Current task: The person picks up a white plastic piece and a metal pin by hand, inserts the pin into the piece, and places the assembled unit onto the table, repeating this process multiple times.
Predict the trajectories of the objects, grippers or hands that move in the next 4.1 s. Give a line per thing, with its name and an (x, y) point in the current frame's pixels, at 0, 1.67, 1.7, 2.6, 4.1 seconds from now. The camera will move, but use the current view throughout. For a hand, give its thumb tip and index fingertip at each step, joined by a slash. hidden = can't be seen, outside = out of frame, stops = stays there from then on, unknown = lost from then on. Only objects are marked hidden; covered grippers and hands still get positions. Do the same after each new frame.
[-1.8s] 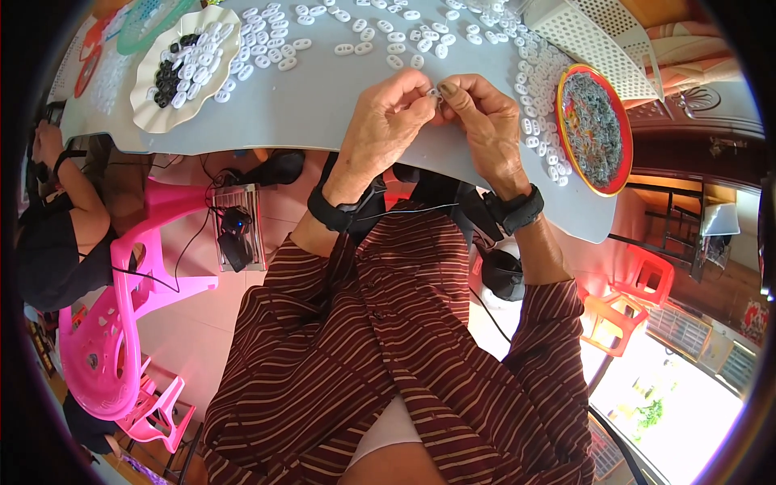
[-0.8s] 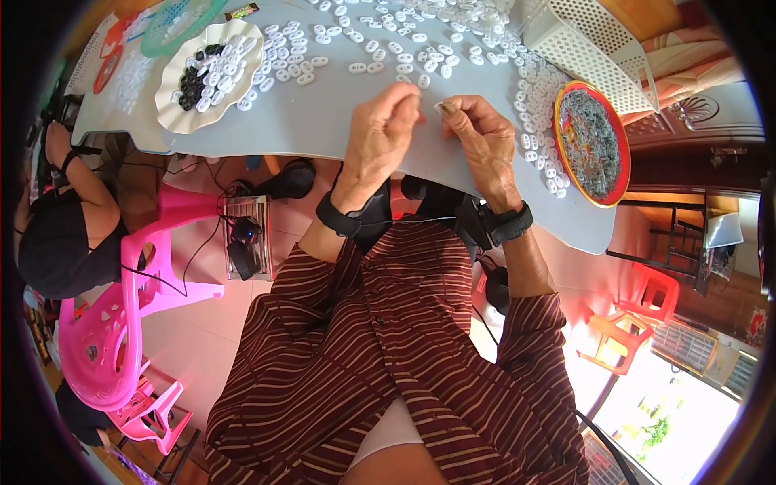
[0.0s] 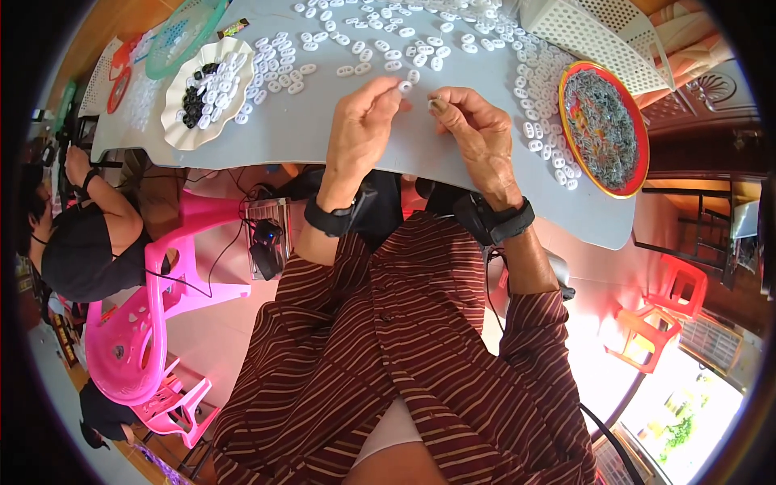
white oval two-hole plastic shell: (404, 86) (419, 97) (419, 97) (421, 103) (425, 106)
small translucent plastic insert: (432, 104) (423, 117) stops
left hand: (398, 94)/(399, 88) (408, 95)/(415, 105) (409, 95)/(416, 105) (413, 104)/(411, 109) (417, 103)/(412, 117)
right hand: (436, 106)/(431, 102) (428, 117)/(436, 109) (428, 117)/(436, 108) (426, 121)/(428, 94) (427, 123)/(430, 96)

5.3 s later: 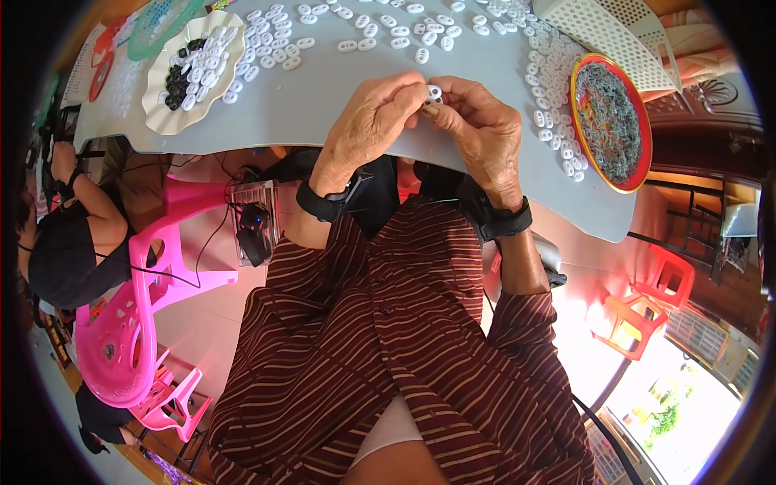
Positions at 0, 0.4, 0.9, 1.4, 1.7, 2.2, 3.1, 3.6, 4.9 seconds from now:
left hand: (423, 86)/(419, 103) (428, 93)/(420, 99) (426, 94)/(418, 101) (426, 101)/(417, 101) (424, 89)/(420, 102) (422, 85)/(420, 100) (430, 102)/(417, 116) (435, 108)/(429, 123) (415, 81)/(415, 83)
right hand: (430, 110)/(430, 86) (425, 113)/(431, 88) (427, 112)/(432, 94) (425, 114)/(434, 103) (431, 110)/(434, 96) (433, 106)/(433, 93) (599, 17)/(590, 16) (450, 21)/(442, 16) (435, 81)/(436, 79)

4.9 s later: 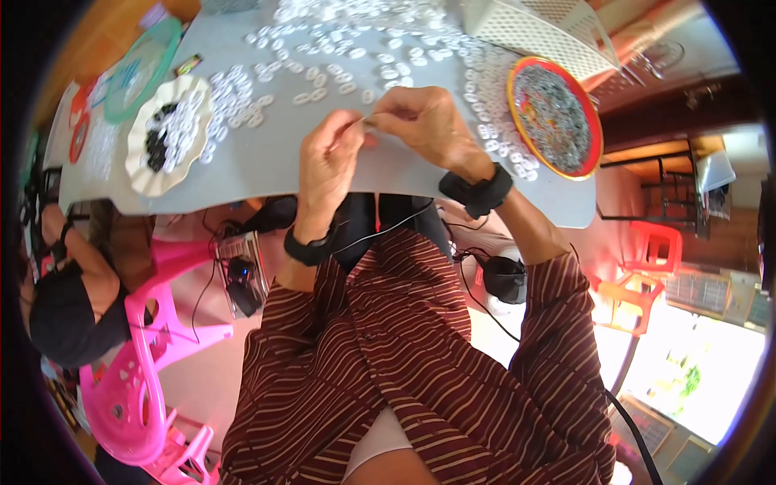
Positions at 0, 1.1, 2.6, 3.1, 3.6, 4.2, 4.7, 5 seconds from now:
small translucent plastic insert: (366, 122) (375, 133) (378, 136) (381, 137) stops
left hand: (361, 122)/(363, 123) (370, 134)/(373, 132) (376, 137)/(377, 137) stops
right hand: (380, 118)/(380, 116) (529, 99)/(527, 95) (397, 130)/(388, 119) (393, 131)/(393, 119) (391, 128)/(392, 118) (392, 127)/(392, 118) (397, 125)/(390, 122) (387, 127)/(385, 129)

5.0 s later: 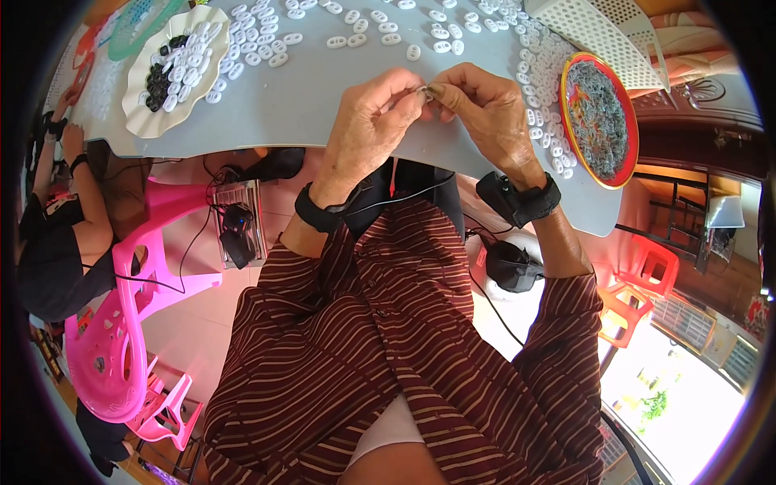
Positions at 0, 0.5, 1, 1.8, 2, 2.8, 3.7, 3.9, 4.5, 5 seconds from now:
small translucent plastic insert: (427, 93) (426, 87) (424, 86) (416, 38) (421, 47) (456, 81) (467, 69) (509, 73) (473, 97) (459, 111)
white oval two-hole plastic shell: (412, 52) (412, 52) (412, 52) (412, 52) (419, 66) (478, 63) hidden hidden (449, 96) (456, 90)
left hand: (420, 96)/(421, 96) (420, 91)/(421, 88) (419, 92)/(421, 89) (390, 85)/(393, 74) (391, 87)/(395, 72) (410, 78)/(412, 70) (436, 92)/(438, 80) (450, 98)/(450, 88) (445, 103)/(443, 94) (453, 85)/(450, 92)
right hand: (434, 89)/(430, 91) (437, 82)/(432, 89) (433, 85)/(428, 88) (427, 48)/(425, 42) (432, 51)/(427, 49) (465, 84)/(457, 83) (484, 65)/(470, 64) (515, 73)/(502, 70) (486, 98)/(478, 93) (472, 113)/(472, 94)

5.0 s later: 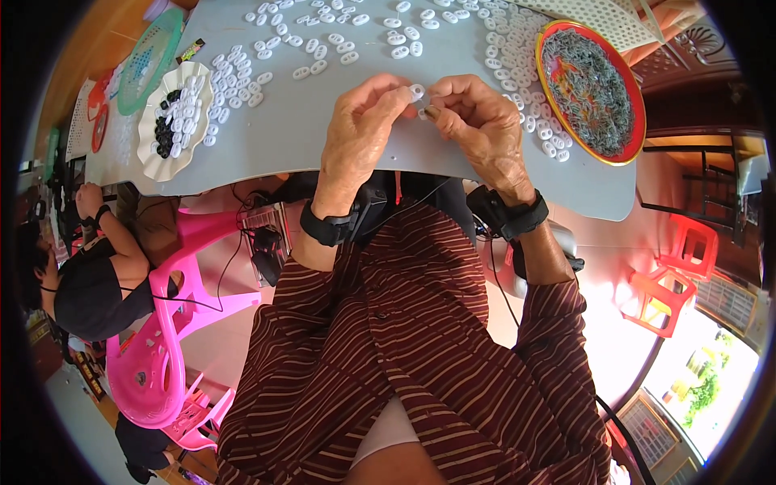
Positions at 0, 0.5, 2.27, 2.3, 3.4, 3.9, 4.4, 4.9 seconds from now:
white oval two-hole plastic shell: (416, 92) (418, 93) (424, 113) (424, 114) hidden hidden hidden hidden
left hand: (408, 89)/(414, 95) (411, 87)/(416, 98) (408, 110)/(407, 117) (408, 110)/(407, 117) (391, 91)/(386, 115) (399, 104)/(386, 123) (406, 107)/(393, 123) (406, 104)/(393, 120)
right hand: (436, 112)/(433, 92) (436, 112)/(435, 90) (416, 126)/(425, 109) (415, 126)/(424, 110) outside (446, 12)/(439, 7) (409, 43)/(409, 37) (402, 53)/(406, 45)

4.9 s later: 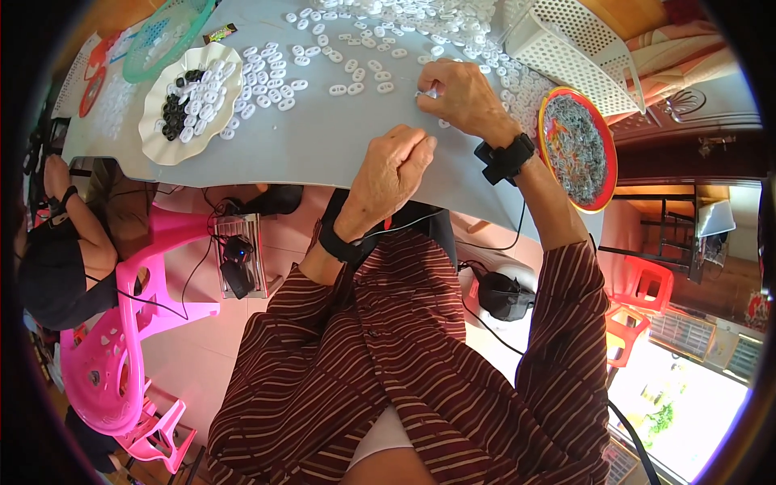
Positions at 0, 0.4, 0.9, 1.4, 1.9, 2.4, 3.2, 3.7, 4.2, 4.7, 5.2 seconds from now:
white oval two-hole plastic shell: (428, 93) (427, 88) (423, 116) (422, 128) (425, 136) (426, 135) (413, 135) (414, 125) (417, 127) (422, 139) (433, 145)
left hand: (432, 142)/(415, 154) (428, 139)/(412, 150) (417, 120)/(412, 130) (419, 126)/(419, 128) (419, 132)/(417, 138) (415, 129)/(415, 135) (399, 123)/(413, 133) (408, 126)/(408, 123) (415, 132)/(412, 131) (422, 143)/(417, 150) (434, 154)/(431, 155)
right hand: (427, 93)/(430, 86) (431, 90)/(425, 77) (431, 109)/(422, 101) (429, 130)/(421, 120) (433, 124)/(422, 122) (433, 127)/(420, 123) (422, 140)/(411, 125) (420, 129)/(415, 123) (426, 129)/(419, 129) (427, 105)/(425, 106) (399, 45)/(389, 36)

